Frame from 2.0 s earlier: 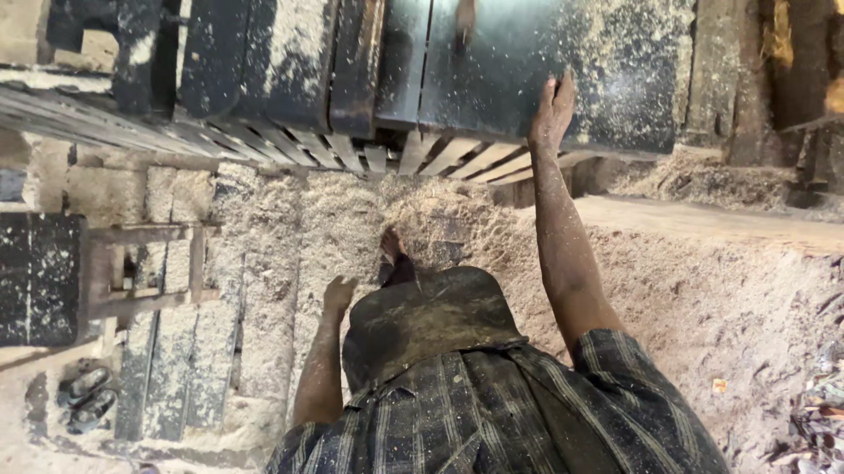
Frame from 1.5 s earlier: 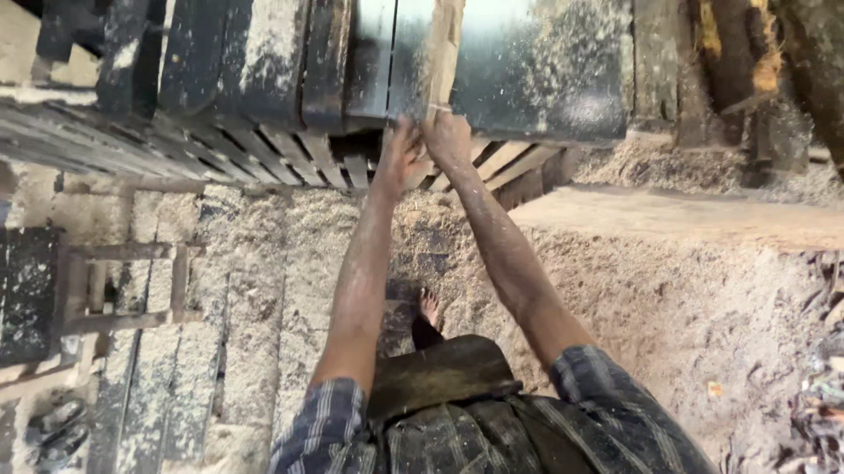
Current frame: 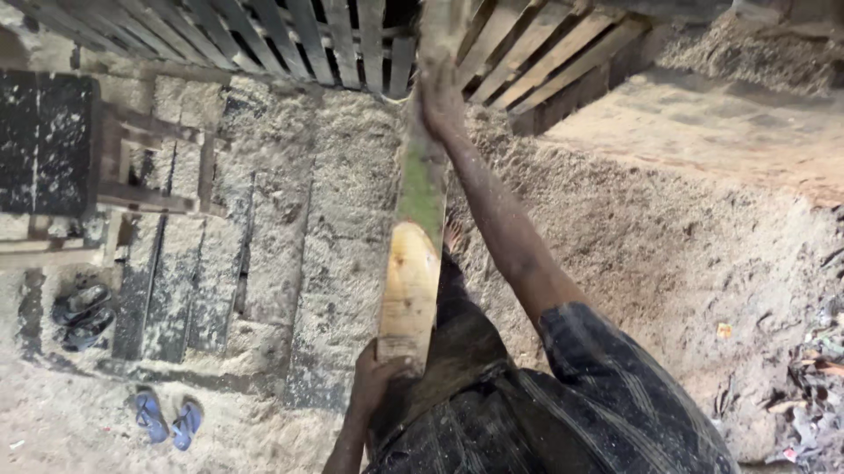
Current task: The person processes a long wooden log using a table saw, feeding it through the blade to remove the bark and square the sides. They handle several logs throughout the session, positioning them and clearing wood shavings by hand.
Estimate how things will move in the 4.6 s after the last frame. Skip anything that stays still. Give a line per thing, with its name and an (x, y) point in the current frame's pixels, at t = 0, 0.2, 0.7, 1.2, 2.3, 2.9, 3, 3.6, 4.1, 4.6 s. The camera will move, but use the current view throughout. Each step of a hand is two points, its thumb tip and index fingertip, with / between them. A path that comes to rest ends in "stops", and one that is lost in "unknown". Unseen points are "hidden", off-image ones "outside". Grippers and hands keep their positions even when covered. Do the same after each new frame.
sawn plank with green bark patch: (419, 204) (408, 163) outside outside outside hidden hidden hidden hidden hidden
log with peeling dark bark and yellow wood: outside outside outside hidden outside (646, 90) (618, 91) (449, 201) (410, 178) (424, 147)
left hand: (406, 359)/(397, 344) (387, 323)/(386, 311) (382, 91)/(353, 62) (442, 13)/outside (549, 119)/(529, 89) (541, 239)/(528, 179) (529, 236)/(531, 193) (440, 352)/(442, 328) (421, 341)/(423, 322) (423, 329)/(425, 304)
right hand: (427, 74)/(444, 56) (408, 47)/(435, 21) (416, 100)/(429, 73) (568, 108)/(570, 102) (597, 123)/(629, 119) (572, 205)/(540, 179) (560, 204)/(534, 185) (421, 319)/(460, 277) (401, 311)/(439, 263) (404, 297)/(443, 255)

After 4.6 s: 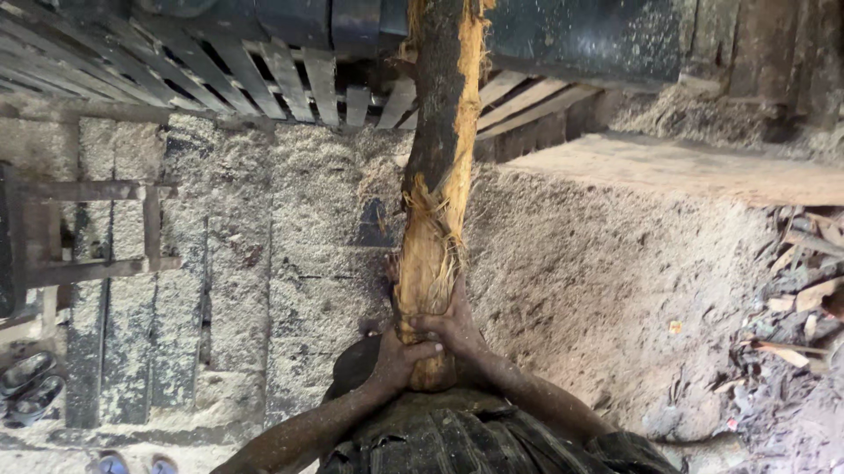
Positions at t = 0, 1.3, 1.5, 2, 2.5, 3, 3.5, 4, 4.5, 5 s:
log with peeling dark bark and yellow wood: (440, 171) (479, 18) outside outside outside outside outside (588, 14) (535, 67) (460, 195)
left hand: (435, 348)/(431, 319) (468, 208)/(461, 189) (474, 172)/(469, 152) (485, 89)/(471, 67) outside (480, 48)/(444, 13) (493, 122)/(484, 88) (508, 124)/(482, 89) (528, 131)/(510, 124) (431, 343)/(432, 316)
right hand: (413, 318)/(445, 267) (450, 178)/(473, 129) (456, 142)/(493, 89) (469, 59)/(500, 2) outside outside (476, 18)/outside (631, 167)/(627, 162) (524, 112)/(543, 95) (431, 301)/(473, 255)

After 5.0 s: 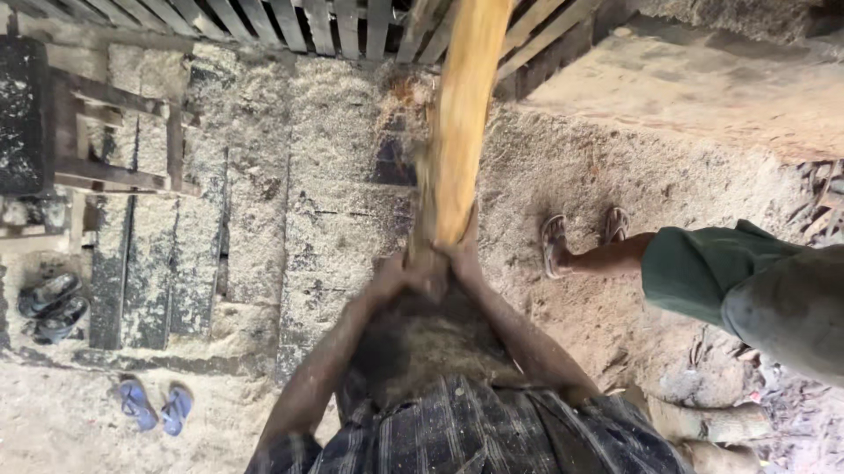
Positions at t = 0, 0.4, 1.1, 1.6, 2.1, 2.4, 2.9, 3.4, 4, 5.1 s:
log with peeling dark bark and yellow wood: (462, 132) (442, 144) (452, 156) (467, 137) (485, 69) (501, 27) outside outside outside hidden
left hand: (429, 288)/(431, 265) (431, 345)/(428, 299) (435, 320)/(432, 285) (448, 322)/(439, 283) (458, 260)/(447, 224) (469, 218)/(456, 177) (478, 139)/(457, 93) (485, 27)/outside outside (267, 67)/(297, 75)
right hand: (429, 246)/(474, 203) (419, 299)/(465, 253) (427, 273)/(475, 231) (436, 273)/(482, 230) (449, 209)/(497, 170) (458, 168)/(512, 129) (473, 92)/(530, 55) outside outside (497, 51)/(511, 38)

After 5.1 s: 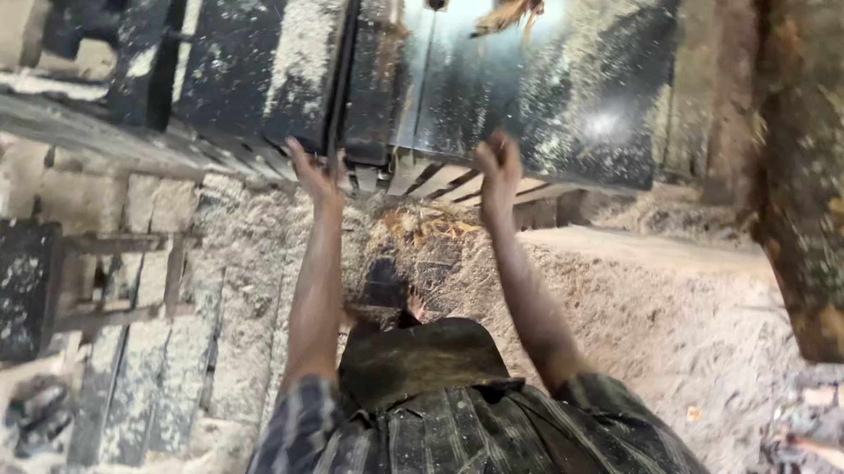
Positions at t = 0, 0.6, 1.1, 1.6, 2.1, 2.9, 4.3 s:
log with peeling dark bark and yellow wood: hidden (502, 137) (409, 232) (404, 205) (410, 148) (428, 90) (422, 23)
left hand: (290, 147)/(315, 154) (457, 225)/(455, 217) (393, 440)/(373, 378) (379, 392)/(369, 345) (378, 341)/(372, 294) (384, 235)/(372, 202) outside
right hand: (481, 143)/(493, 133) (480, 180)/(512, 151) (380, 323)/(421, 277) (377, 268)/(417, 225) (379, 213)/(419, 185) (388, 170)/(427, 142) (435, 102)/(434, 89)

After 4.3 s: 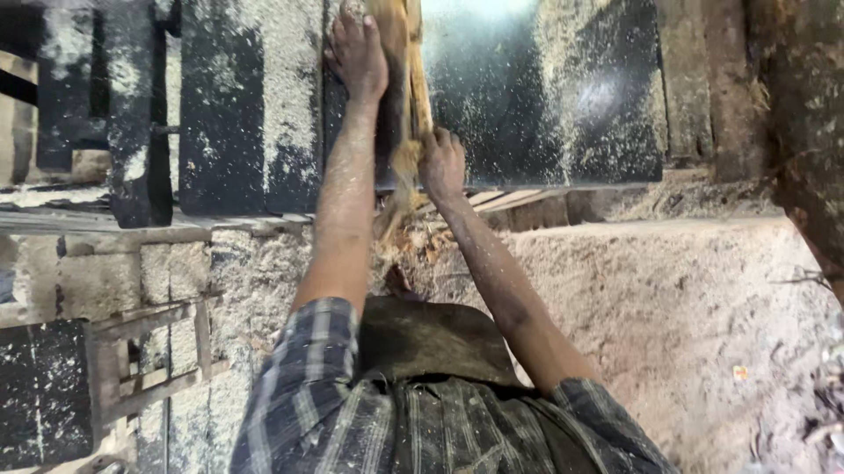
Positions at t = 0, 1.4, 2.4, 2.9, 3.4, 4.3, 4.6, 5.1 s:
thick mossy log: (804, 125) (804, 125) (804, 125) (804, 125) (748, 199) (538, 227) (590, 133) (464, 208)
frayed strip of orange bark: (405, 171) (623, 319) (686, 383) stops
left hand: (370, 34)/(342, 16) (359, 250)/(350, 247) (308, 186)/(266, 166) (435, 234)/(419, 212) (539, 300)/(548, 285) (489, 281)/(477, 257) (578, 278)/(549, 192) (463, 276)/(458, 250)
right hand: (426, 145)/(423, 131) (617, 313)/(641, 299) (375, 159)/(381, 125) (694, 313)/(663, 293) (763, 375)/(749, 362) (536, 300)/(533, 264) (532, 232)/(530, 215) (484, 279)/(516, 252)

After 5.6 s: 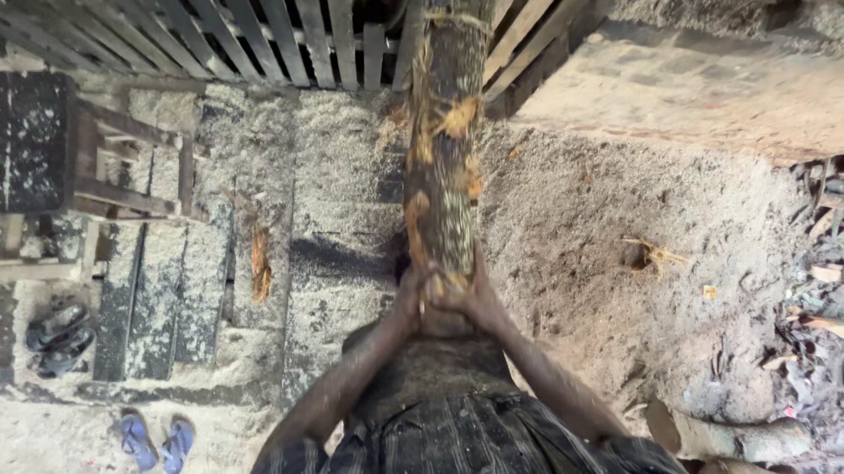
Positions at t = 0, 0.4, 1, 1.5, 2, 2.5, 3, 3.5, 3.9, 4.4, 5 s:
thick mossy log: (446, 151) (432, 182) (419, 171) (417, 165) (423, 142) (447, 62) outside outside outside outside outside
left hand: (431, 261)/(441, 259) (434, 326)/(425, 298) (431, 315)/(424, 286) (432, 313)/(421, 277) (431, 282)/(428, 261) (451, 213)/(448, 195) (468, 161)/(460, 146) (492, 85)/(485, 78) (518, 25)/(502, 32) outside outside
right hand: (431, 297)/(480, 234) (426, 365)/(476, 289) (421, 346)/(468, 278) (421, 344)/(462, 272) (428, 314)/(470, 249) (439, 247)/(488, 182) (462, 195)/(509, 132) (478, 131)/(525, 64) (496, 65)/outside outside outside

